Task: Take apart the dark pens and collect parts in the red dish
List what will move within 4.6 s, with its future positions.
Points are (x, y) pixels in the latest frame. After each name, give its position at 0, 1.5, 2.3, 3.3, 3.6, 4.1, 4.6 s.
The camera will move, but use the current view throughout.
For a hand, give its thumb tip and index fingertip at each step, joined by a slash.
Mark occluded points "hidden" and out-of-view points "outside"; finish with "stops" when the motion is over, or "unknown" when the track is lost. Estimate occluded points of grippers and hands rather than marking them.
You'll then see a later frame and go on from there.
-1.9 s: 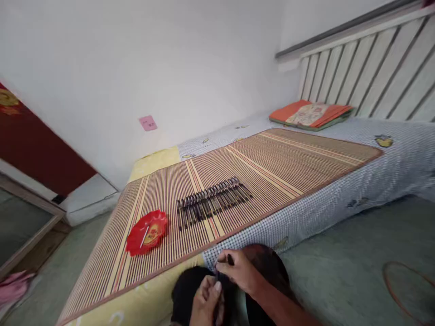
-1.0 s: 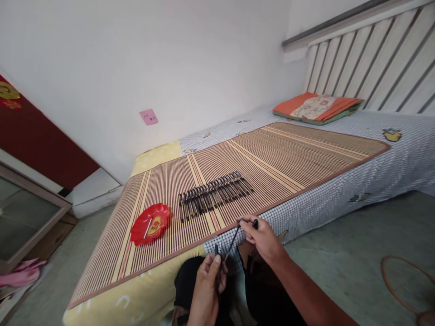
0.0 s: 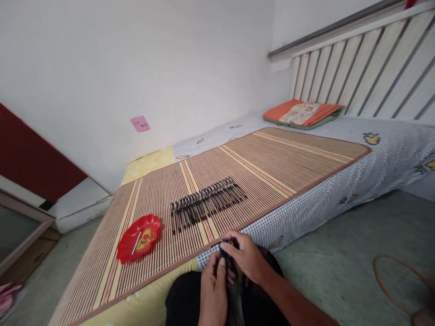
dark pen with clear barrel: (228, 255) (219, 200) (216, 204) (217, 208) (221, 208) (250, 186) (252, 190)
dark pen with clear barrel: (220, 264) (218, 210) (214, 210) (217, 218) (223, 219) (234, 221) (235, 222)
black pen cap: (235, 243) (228, 191) (225, 198) (224, 200) (225, 197) (248, 174) (245, 180)
left hand: (229, 257)/(226, 252) (222, 207)/(219, 205) (216, 207)/(217, 206) (218, 212)/(223, 208) (221, 212)/(225, 210) (232, 218)/(239, 221) (234, 220)/(240, 223)
right hand: (222, 244)/(223, 247) (217, 190)/(220, 194) (214, 196)/(216, 203) (213, 198)/(214, 203) (213, 197)/(218, 203) (235, 176)/(246, 179) (240, 183)/(244, 184)

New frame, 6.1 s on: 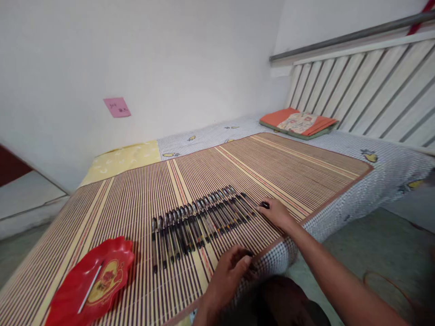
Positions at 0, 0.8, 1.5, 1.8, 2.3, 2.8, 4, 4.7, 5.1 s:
dark pen with clear barrel: (249, 258) (248, 258) (248, 259) (248, 258) (248, 258) (249, 259) (210, 230) (224, 242) (229, 251)
black pen cap: (264, 205) (264, 205) (264, 207) (263, 204) (261, 202) (260, 200) (243, 241) (240, 251) (239, 253)
left hand: (251, 256)/(252, 259) (251, 257)/(252, 259) (252, 257)/(253, 258) (252, 257)/(252, 259) (252, 258)/(253, 259) (253, 257)/(253, 258) (203, 229)/(204, 224) (212, 234)/(210, 233) (213, 236)/(212, 227)
right hand: (258, 206)/(261, 208) (258, 205)/(259, 207) (258, 207)/(260, 211) (258, 206)/(260, 209) (257, 204)/(260, 208) (259, 202)/(259, 203) (234, 239)/(234, 242) (239, 250)/(229, 244) (229, 252)/(227, 256)

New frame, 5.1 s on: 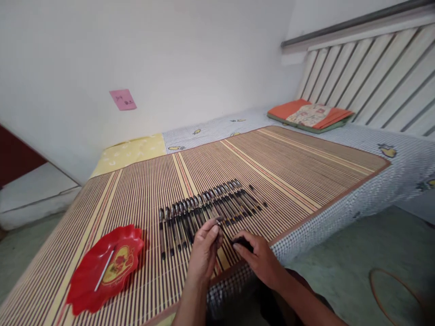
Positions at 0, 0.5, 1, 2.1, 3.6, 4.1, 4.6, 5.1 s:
dark pen with clear barrel: (235, 242) (266, 194) (261, 194) (256, 195) stops
black pen cap: (245, 244) (273, 194) (264, 195) (263, 197) (238, 222) (248, 174) (244, 177) (245, 179)
left hand: (220, 227)/(218, 219) (223, 228)/(224, 221) (222, 227)/(224, 222) (223, 226)/(226, 223) (238, 233)/(234, 234) (236, 231)/(237, 229) stops
right hand: (234, 243)/(232, 246) (269, 195)/(270, 199) (262, 196)/(261, 196) (259, 198)/(258, 197) (235, 226)/(235, 220) (243, 179)/(244, 178) stops

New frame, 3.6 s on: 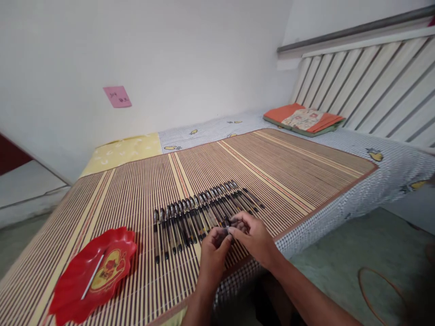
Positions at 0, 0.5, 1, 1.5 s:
black pen cap: (235, 224) (244, 175) (240, 179) (241, 180)
right hand: (232, 228)/(231, 222) (240, 181)/(241, 179) stops

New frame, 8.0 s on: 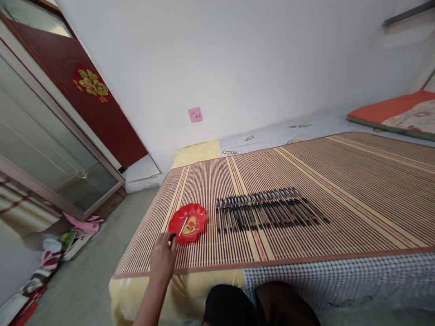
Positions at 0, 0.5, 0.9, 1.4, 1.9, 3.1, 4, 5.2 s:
white pen refill: (183, 225) (194, 232) (206, 240) (255, 297) outside outside outside outside
left hand: (175, 237)/(176, 237) (187, 221)/(187, 223) (205, 235)/(202, 238) (252, 290)/(242, 279) (206, 261)/(240, 266) (205, 267)/(243, 275) stops

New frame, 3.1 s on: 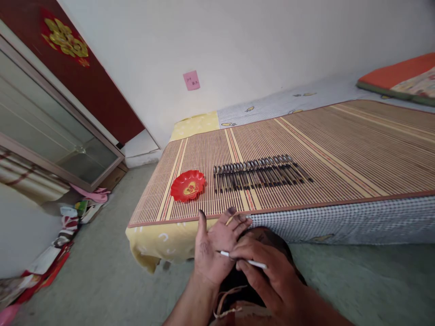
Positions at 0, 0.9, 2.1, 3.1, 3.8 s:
right hand: (239, 275)/(231, 260) (234, 289)/(228, 264) (241, 279)/(230, 268) (242, 270)/(227, 263) (243, 270)/(230, 265)

